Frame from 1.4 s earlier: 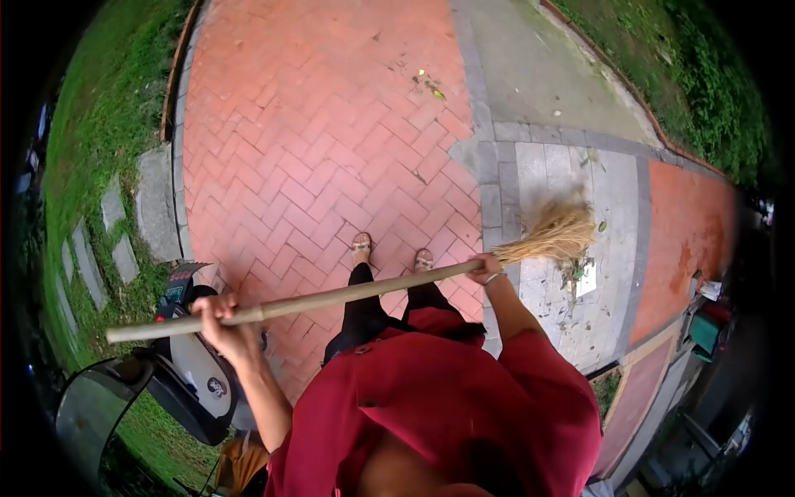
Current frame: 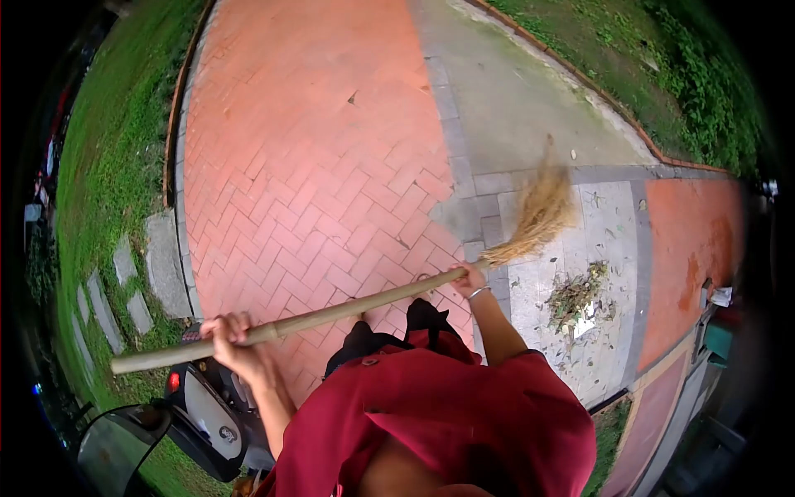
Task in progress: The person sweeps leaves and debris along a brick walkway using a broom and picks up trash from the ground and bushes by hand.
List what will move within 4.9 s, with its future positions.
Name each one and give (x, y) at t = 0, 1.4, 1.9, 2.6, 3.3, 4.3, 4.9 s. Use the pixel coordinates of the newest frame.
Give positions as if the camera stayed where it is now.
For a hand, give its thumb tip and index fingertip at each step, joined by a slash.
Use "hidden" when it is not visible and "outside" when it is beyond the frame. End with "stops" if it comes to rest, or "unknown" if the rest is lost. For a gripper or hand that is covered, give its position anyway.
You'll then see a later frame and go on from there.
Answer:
straw broom with bamboo handle: (435, 282) (560, 68) (628, 53) (673, 68) (673, 137) (717, 148) (711, 151)
left hand: (218, 320)/(223, 335) outside outside outside (708, 105)/(705, 101) (717, 81)/(716, 85) (734, 132)/(732, 129)
right hand: (463, 261)/(459, 264) (563, 100)/(560, 98) (617, 74)/(614, 70) (667, 101)/(665, 97) (630, 166)/(631, 165) (707, 161)/(706, 160) (683, 161)/(683, 161)

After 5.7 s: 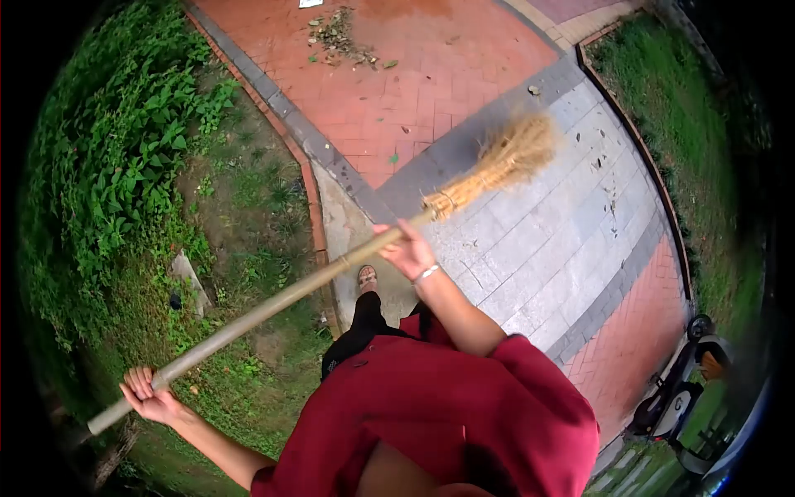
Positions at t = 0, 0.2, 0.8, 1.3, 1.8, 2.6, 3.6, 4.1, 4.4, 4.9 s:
straw broom with bamboo handle: (366, 250) (386, 291) (213, 198) (370, 248) (618, 284) (553, 124) (654, 100) (638, 69) (629, 54) (612, 30)
left hand: (122, 382)/(136, 394) (133, 274)/(139, 290) (81, 436)/(86, 431) (116, 293)/(123, 294) (621, 223)/(617, 231) (617, 214)/(597, 222) (632, 41)/(630, 44) unknown
right hand: (399, 221)/(389, 228) (434, 278)/(426, 279) (239, 172)/(240, 175) (399, 234)/(398, 235) (613, 306)/(610, 303) (508, 114)/(509, 115) (650, 129)/(651, 130) unknown

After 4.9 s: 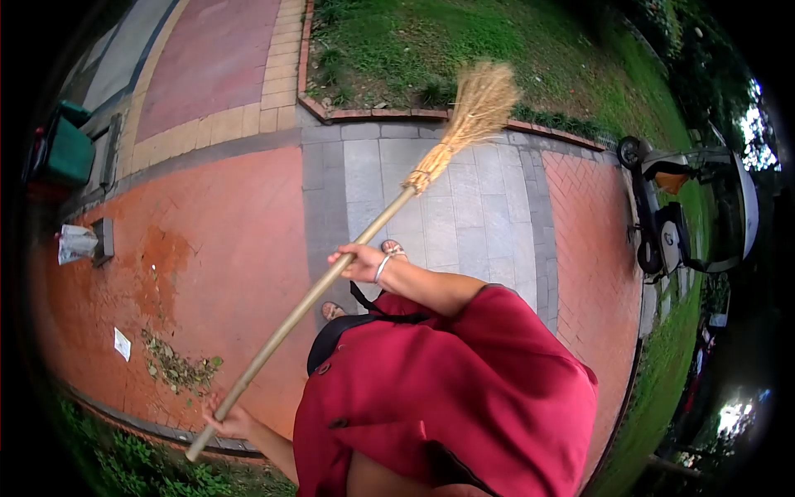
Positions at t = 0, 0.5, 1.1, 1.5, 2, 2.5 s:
straw broom with bamboo handle: (333, 273) (518, 142) (337, 172) (225, 139) (153, 124) (94, 146)
left hand: (204, 414)/(206, 405) (487, 132)/(484, 130) unknown
right hand: (340, 248)/(340, 250) (541, 152)/(530, 150) (333, 185)/(330, 194) unknown

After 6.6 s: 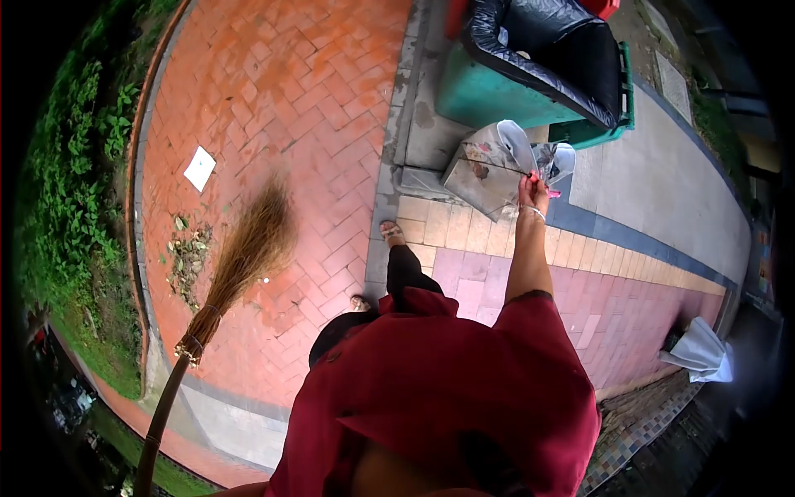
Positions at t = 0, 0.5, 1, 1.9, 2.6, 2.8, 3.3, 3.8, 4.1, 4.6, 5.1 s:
straw broom with bamboo handle: hidden (180, 353) (236, 469) outside (335, 367) (338, 397) outside (265, 423) (238, 353) (240, 440) (215, 461)
metal dustpan with plastic bag on its handle: hidden (484, 144) (460, 135) stops

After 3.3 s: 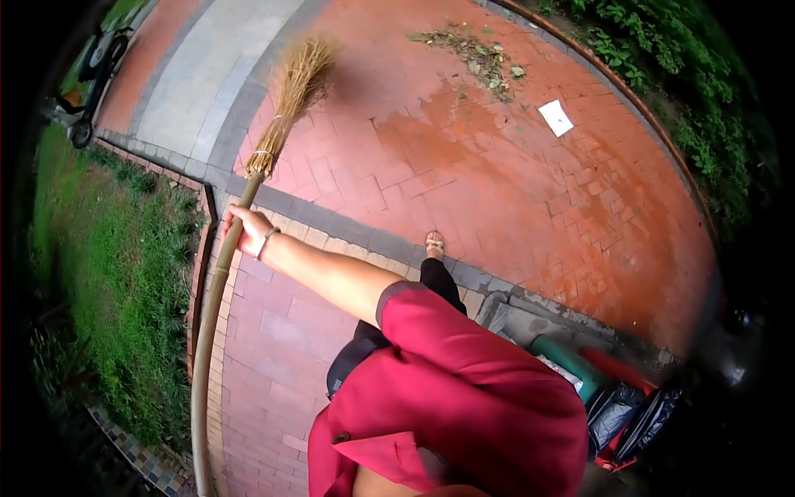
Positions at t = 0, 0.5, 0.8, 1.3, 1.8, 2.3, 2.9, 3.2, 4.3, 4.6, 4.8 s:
straw broom with bamboo handle: (226, 255) (473, 171) (555, 197) (410, 76) outside (513, 35) (588, 68) outside (598, 16) (606, 21) outside
pile of leaves and debris: (478, 57) (478, 57) (478, 57) (478, 57) (478, 57) (604, 40) (639, 278) stops
left hand: outside (199, 195)/(200, 203) (428, 98)/(426, 97) (140, 137)/(143, 143) outside outside outside outside outside outside outside
right hand: (234, 206)/(235, 214) (465, 181)/(464, 185) (554, 218)/(555, 220) (429, 90)/(426, 93) (335, 10)/(334, 14) (501, 59)/(499, 60) (586, 86)/(585, 86) outside (598, 53)/(598, 53) (608, 62)/(608, 62) outside

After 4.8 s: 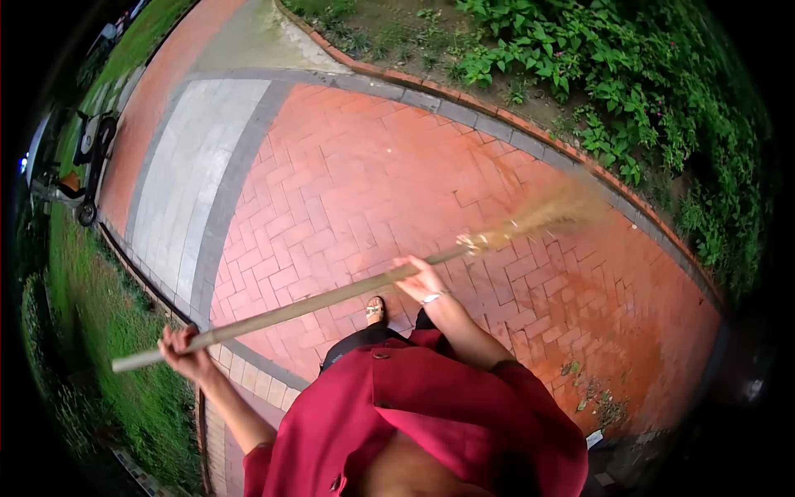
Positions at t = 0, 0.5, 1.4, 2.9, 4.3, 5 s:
straw broom with bamboo handle: (388, 277) (223, 203) (545, 264) (476, 444) outside (588, 467)
pile of leaves and debris: (600, 400) (600, 400) (600, 400) (600, 400) (600, 400) (638, 480)
left hand: (164, 345)/(167, 338) (182, 400)/(186, 403) (417, 249)/(418, 244) outside outside outside
right hand: (409, 258)/(406, 260) (237, 174)/(237, 178) (559, 260)/(559, 261) (479, 399)/(478, 400) (468, 476)/(463, 476) (589, 451)/(588, 452)

